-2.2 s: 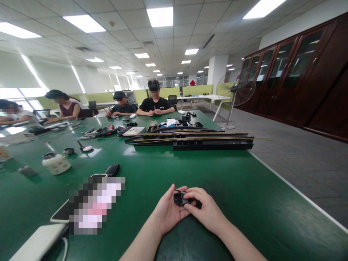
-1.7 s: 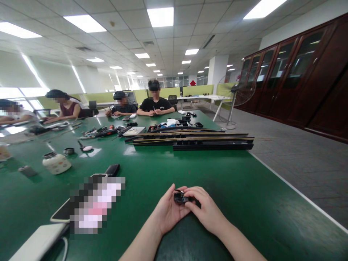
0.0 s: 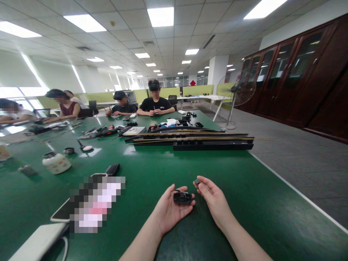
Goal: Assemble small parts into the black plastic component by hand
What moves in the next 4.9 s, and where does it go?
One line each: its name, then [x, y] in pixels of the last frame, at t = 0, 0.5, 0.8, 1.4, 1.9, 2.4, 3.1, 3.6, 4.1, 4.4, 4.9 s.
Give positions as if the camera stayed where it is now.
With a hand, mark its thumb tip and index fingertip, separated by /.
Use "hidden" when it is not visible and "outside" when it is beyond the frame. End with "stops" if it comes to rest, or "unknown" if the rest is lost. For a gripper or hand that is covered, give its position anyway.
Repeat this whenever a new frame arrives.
right hand: [200, 184]/[197, 178] [203, 181]/[201, 176] [205, 180]/[202, 176] [202, 181]/[200, 177] [193, 190]/[191, 184] [187, 203]/[181, 199] [187, 206]/[181, 200] [189, 205]/[183, 189] [190, 200]/[185, 188] stops

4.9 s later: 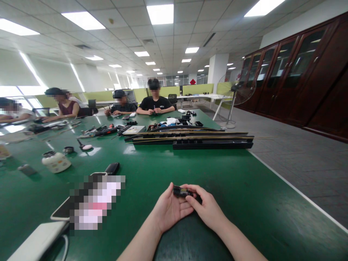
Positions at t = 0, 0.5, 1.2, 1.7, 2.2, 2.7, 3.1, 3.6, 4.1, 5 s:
small gray metal part: hidden hidden hidden hidden hidden [189, 188] [194, 182] [198, 179] [203, 177] [205, 177]
right hand: [189, 197]/[183, 188] [188, 199]/[185, 194] [188, 206]/[184, 199] [187, 206]/[184, 201] [188, 201]/[185, 194] [192, 193]/[190, 184] [195, 187]/[195, 181] [200, 182]/[199, 177] [205, 178]/[203, 176] [207, 177]/[206, 177]

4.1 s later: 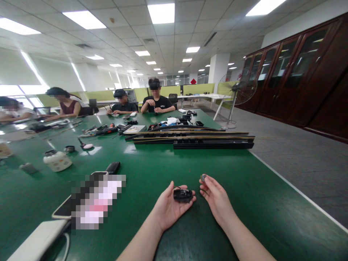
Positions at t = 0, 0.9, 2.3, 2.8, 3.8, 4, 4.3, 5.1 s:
left hand: [175, 181]/[187, 188] [172, 180]/[185, 186] [176, 183]/[185, 188] [175, 181]/[187, 186] [178, 185]/[184, 183] [179, 185]/[185, 183] [179, 184]/[183, 180] [184, 195]/[186, 184]
right hand: [206, 178]/[204, 176] [208, 177]/[206, 177] [187, 203]/[182, 196] [189, 201]/[184, 186] [192, 195]/[189, 183] [192, 195]/[188, 183] [191, 196]/[188, 186] [191, 198]/[186, 191]

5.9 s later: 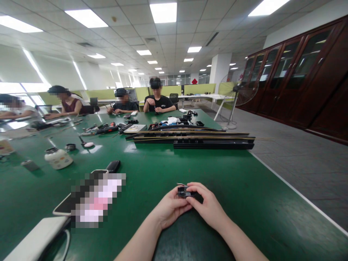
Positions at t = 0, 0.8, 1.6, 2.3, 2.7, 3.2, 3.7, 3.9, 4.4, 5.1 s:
small gray metal part: hidden hidden [192, 185] [198, 179] [202, 178] [202, 178] [200, 178] [197, 179] hidden hidden
left hand: [188, 202]/[188, 188] [189, 203]/[189, 188] [190, 205]/[189, 188] [189, 204]/[188, 187] [189, 204]/[188, 187] [188, 202]/[188, 187] [187, 202]/[188, 187] [187, 202]/[187, 187] [187, 205]/[187, 189] [178, 183]/[187, 188]
right hand: [190, 198]/[186, 192] [189, 198]/[186, 192] [193, 188]/[192, 183] [201, 180]/[200, 176] [204, 178]/[203, 176] [205, 178]/[203, 177] [203, 179]/[202, 177] [199, 182]/[198, 177] [188, 200]/[183, 195] [190, 201]/[183, 190]

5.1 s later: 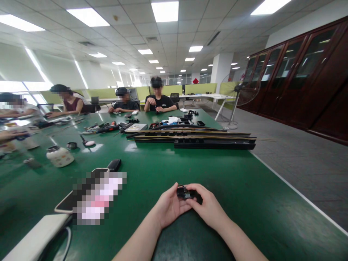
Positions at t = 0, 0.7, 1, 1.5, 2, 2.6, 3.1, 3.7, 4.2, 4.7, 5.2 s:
left hand: [179, 183]/[188, 188] [176, 180]/[187, 184] [176, 180]/[187, 181] [175, 181]/[188, 182] [175, 182]/[187, 182] [176, 183]/[187, 182] [177, 182]/[188, 183] [177, 183]/[188, 184] [177, 182]/[188, 183] stops

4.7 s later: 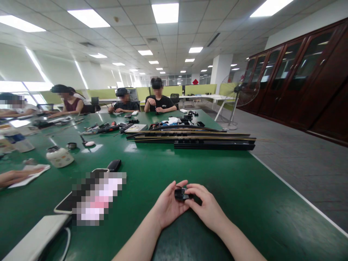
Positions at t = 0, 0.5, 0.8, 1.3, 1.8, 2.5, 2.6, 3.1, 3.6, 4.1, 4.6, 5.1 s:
small gray metal part: hidden hidden [193, 185] [200, 177] [206, 176] [207, 177] [207, 177] [207, 177] [191, 184] hidden hidden hidden
right hand: [188, 200]/[184, 195] [191, 194]/[189, 189] [193, 189]/[194, 184] [202, 181]/[202, 178] [208, 177]/[207, 174] [209, 179]/[208, 177] [209, 179]/[208, 177] [209, 177]/[208, 176] [193, 190]/[191, 183] [188, 202]/[182, 194] stops

